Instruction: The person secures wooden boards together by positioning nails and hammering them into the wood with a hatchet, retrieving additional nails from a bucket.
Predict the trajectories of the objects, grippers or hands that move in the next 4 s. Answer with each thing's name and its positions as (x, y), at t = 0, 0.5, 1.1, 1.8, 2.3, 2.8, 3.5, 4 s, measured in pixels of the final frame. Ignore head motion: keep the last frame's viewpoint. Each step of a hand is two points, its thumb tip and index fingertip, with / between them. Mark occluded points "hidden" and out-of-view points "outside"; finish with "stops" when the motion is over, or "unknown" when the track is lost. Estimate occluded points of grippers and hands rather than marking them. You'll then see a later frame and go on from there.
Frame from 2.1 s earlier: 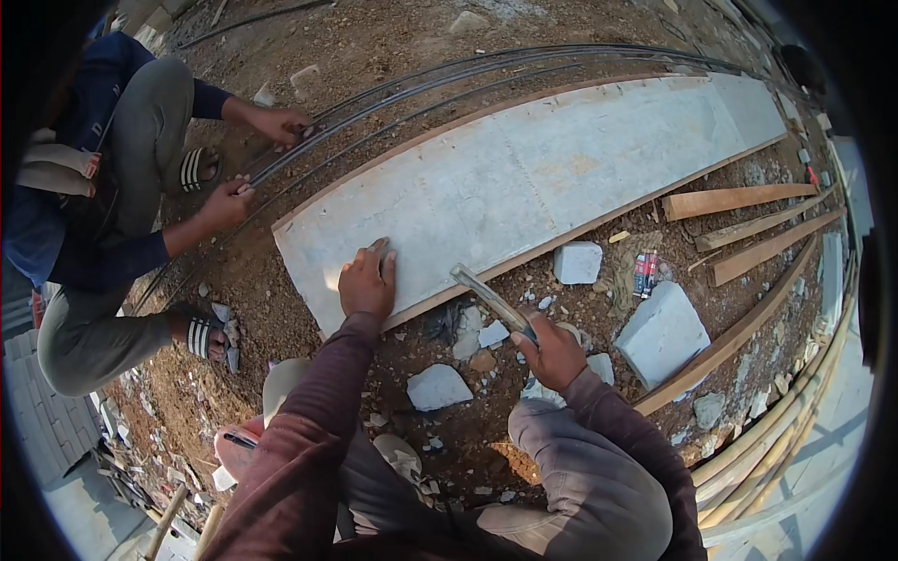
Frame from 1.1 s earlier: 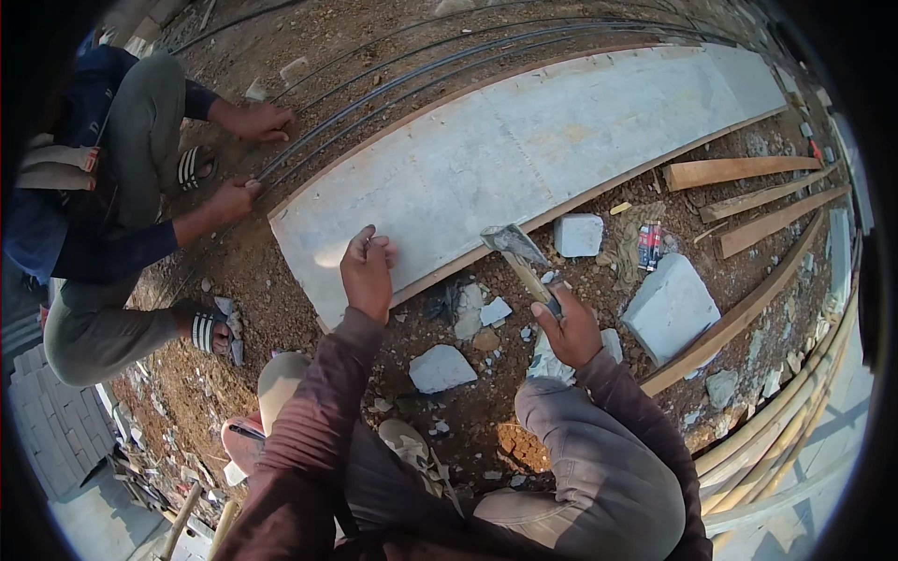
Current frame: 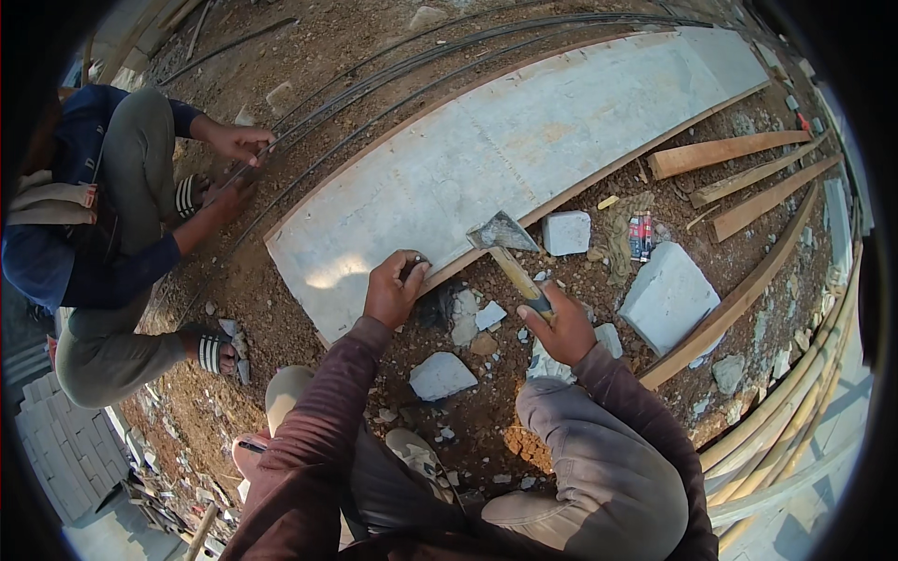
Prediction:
hatchet with wooden handle: (514, 268) (497, 281) (464, 284) (483, 276) (464, 284) (478, 309) (467, 299) (452, 352)
left hand: (423, 262)/(420, 259) (425, 267)/(421, 261) (427, 273)/(425, 263) (427, 296)/(380, 239) (428, 293)/(386, 241) (418, 291)/(376, 242) (423, 293)/(379, 241) (431, 295)/(383, 242)
right hand: (523, 308)/(534, 291) (514, 316)/(527, 293) (495, 312)/(501, 291) (506, 308)/(518, 294) (494, 316)/(500, 292) (485, 321)/(501, 295) (488, 309)/(505, 287) (477, 335)/(481, 306)

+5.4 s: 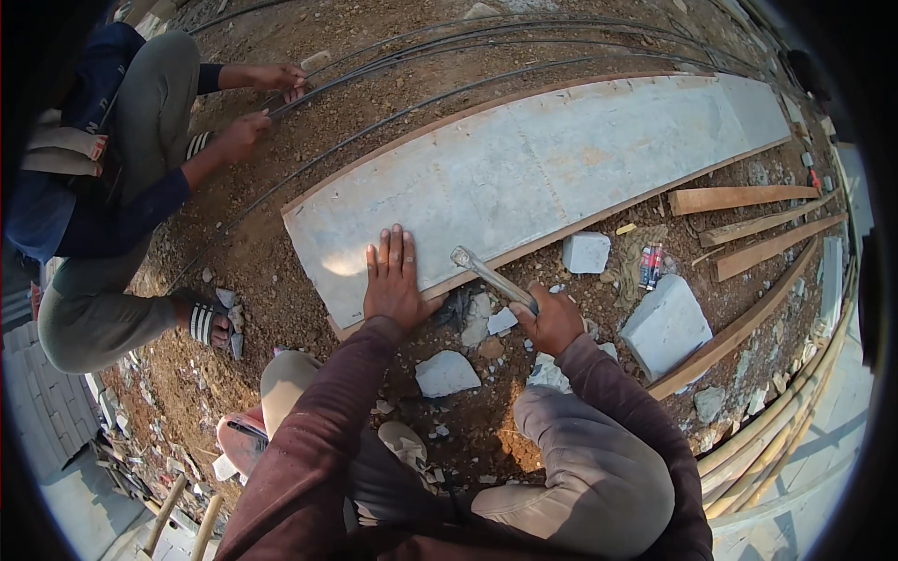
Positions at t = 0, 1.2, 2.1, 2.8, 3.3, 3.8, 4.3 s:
hatchet with wooden handle: (495, 280) (607, 261) (555, 263) (559, 263) (561, 251) (576, 314) (546, 257)
steel nail: hidden (456, 333) (509, 235) hidden hidden hidden hidden
left hand: (442, 294)/(405, 231) (472, 321)/(465, 316) (513, 240)/(512, 231) (511, 265)/(493, 204) (503, 265)/(489, 205) (502, 264)/(490, 202) unknown
right hand: (508, 301)/(527, 295) (599, 293)/(598, 302) (566, 299)/(579, 286) (566, 305)/(580, 297) (564, 296)/(583, 283) (565, 296)/(581, 283) (556, 291)/(574, 290)

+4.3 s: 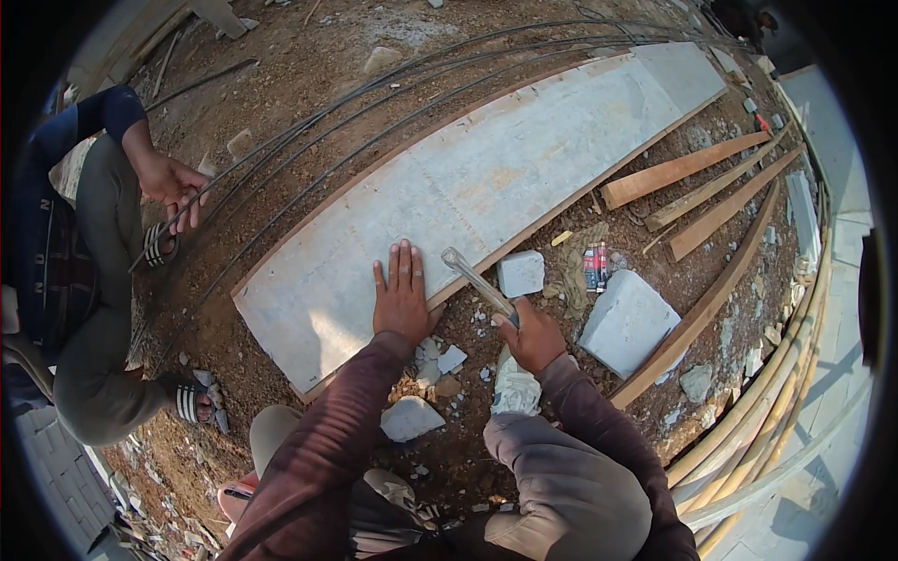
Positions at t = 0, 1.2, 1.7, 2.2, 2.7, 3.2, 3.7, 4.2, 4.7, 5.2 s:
hatchet with wooden handle: (483, 286) (492, 284) (465, 316) (516, 303) (522, 266) (547, 216) (549, 200) (518, 232) (494, 252) (487, 258)
right hand: (499, 318)/(519, 312) (499, 319)/(517, 312) (487, 345)/(507, 331) (506, 316)/(514, 305) (532, 287)/(546, 309) (569, 232)/(591, 249) (583, 229)/(579, 219) (548, 253)/(562, 252) (517, 282)/(516, 267) (516, 297)/(510, 278)

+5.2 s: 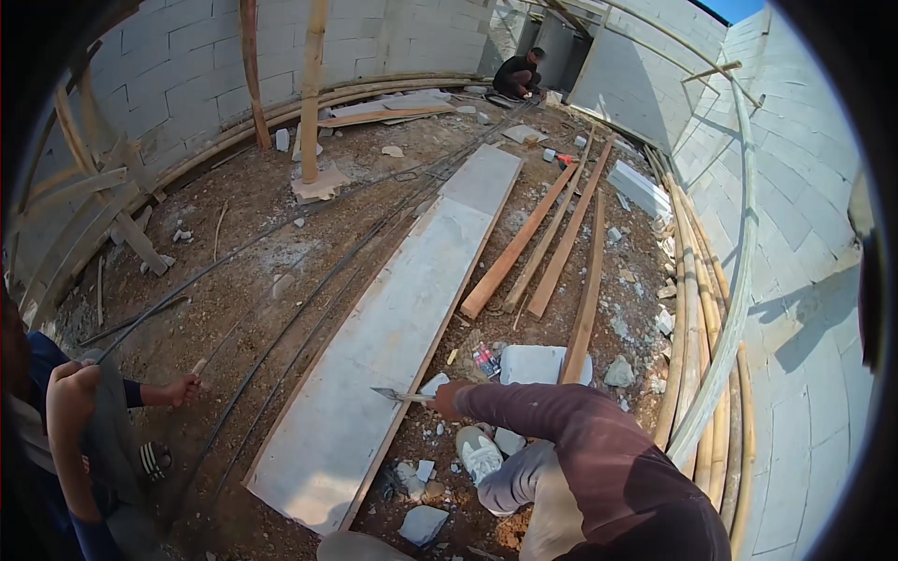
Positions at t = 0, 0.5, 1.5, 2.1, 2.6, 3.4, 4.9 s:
hatchet with wooden handle: (407, 397) (410, 397) (402, 402) (400, 400) (394, 401) (516, 420) (680, 281)
left hand: outside outside outside outside outside (399, 426)/(422, 437) (554, 204)/(553, 214)
right hand: (439, 410)/(429, 401) (435, 409)/(433, 401) (429, 408)/(426, 404) (429, 409)/(424, 404) (414, 407)/(426, 404) (528, 429)/(536, 442) (684, 298)/(696, 300)

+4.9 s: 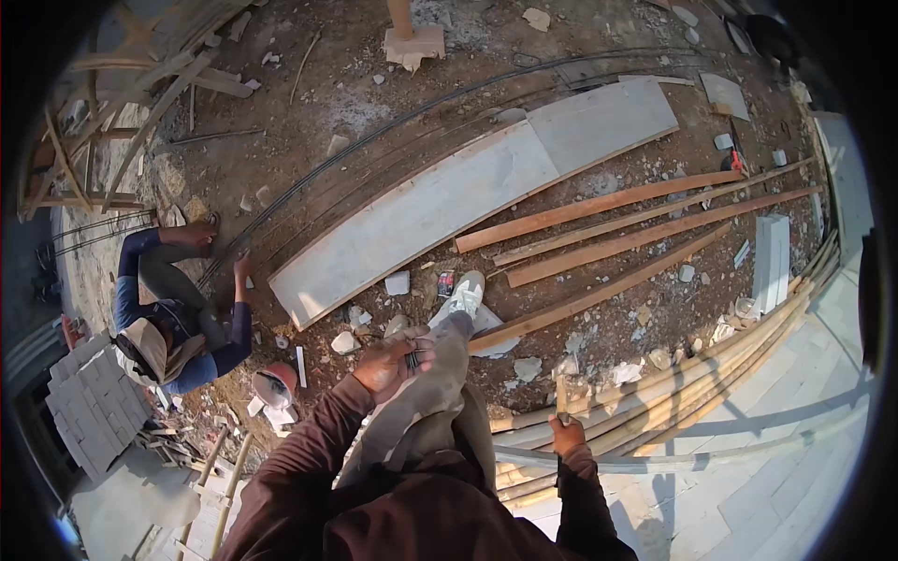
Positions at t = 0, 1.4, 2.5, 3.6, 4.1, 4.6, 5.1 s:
hatchet with wooden handle: (564, 404) (478, 259) (447, 231) (444, 233) (392, 256) (391, 263) (414, 256)
handful of steel nails: (413, 360) (489, 288) (446, 256) (375, 270) (380, 268) (380, 272) (371, 293)
left hand: (407, 337)/(420, 330) (488, 284)/(487, 271) (444, 261)/(440, 256) (376, 265)/(374, 264) (380, 263)/(377, 262) (380, 266)/(377, 265) (372, 284)/(367, 281)
right hand: (543, 414)/(548, 425) (498, 295)/(499, 290) (465, 249)/(473, 249) (463, 250)/(471, 247) (413, 261)/(417, 250) (408, 267)/(413, 257) (430, 266)/(435, 254)

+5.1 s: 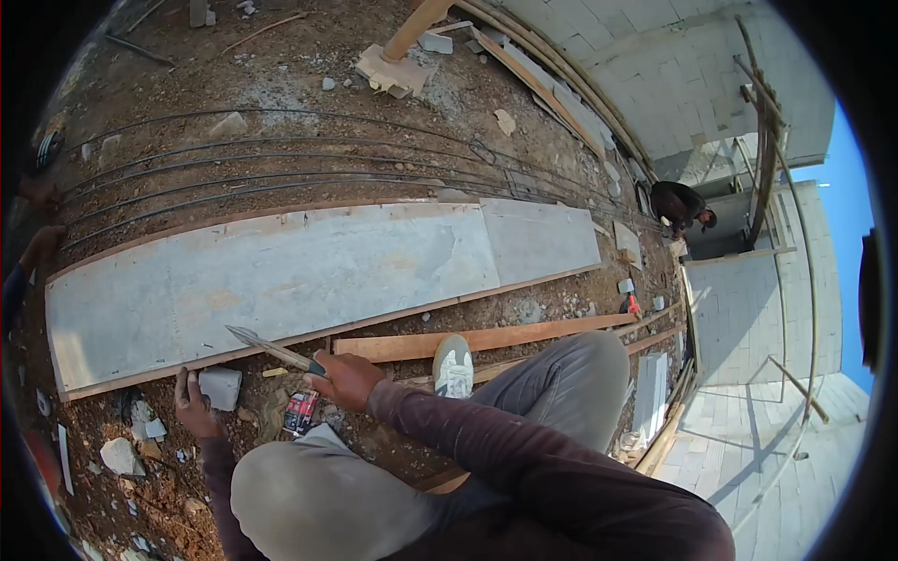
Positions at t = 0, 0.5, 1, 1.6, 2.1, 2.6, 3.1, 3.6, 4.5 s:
hatchet with wooden handle: (281, 352) (301, 340) (302, 322) (243, 335) (268, 335) (276, 323) (275, 348) (238, 340) (242, 338)
handful of steel nails: (187, 388) (210, 410) (202, 377) (219, 354) (162, 348) hidden hidden hidden hidden
left hand: (191, 374)/(186, 366) (199, 394)/(192, 373) (206, 365)/(192, 353) (222, 345)/(216, 340) (167, 327)/(160, 317) (164, 298)/(156, 291) stops
right hand: (306, 378)/(317, 362) (326, 371)/(339, 357) (323, 351)/(337, 345) (272, 359)/(280, 345) (294, 359)/(299, 345) (278, 360)/(277, 342) (274, 359)/(281, 341) (263, 361)/(281, 351) (265, 343)/(289, 337)

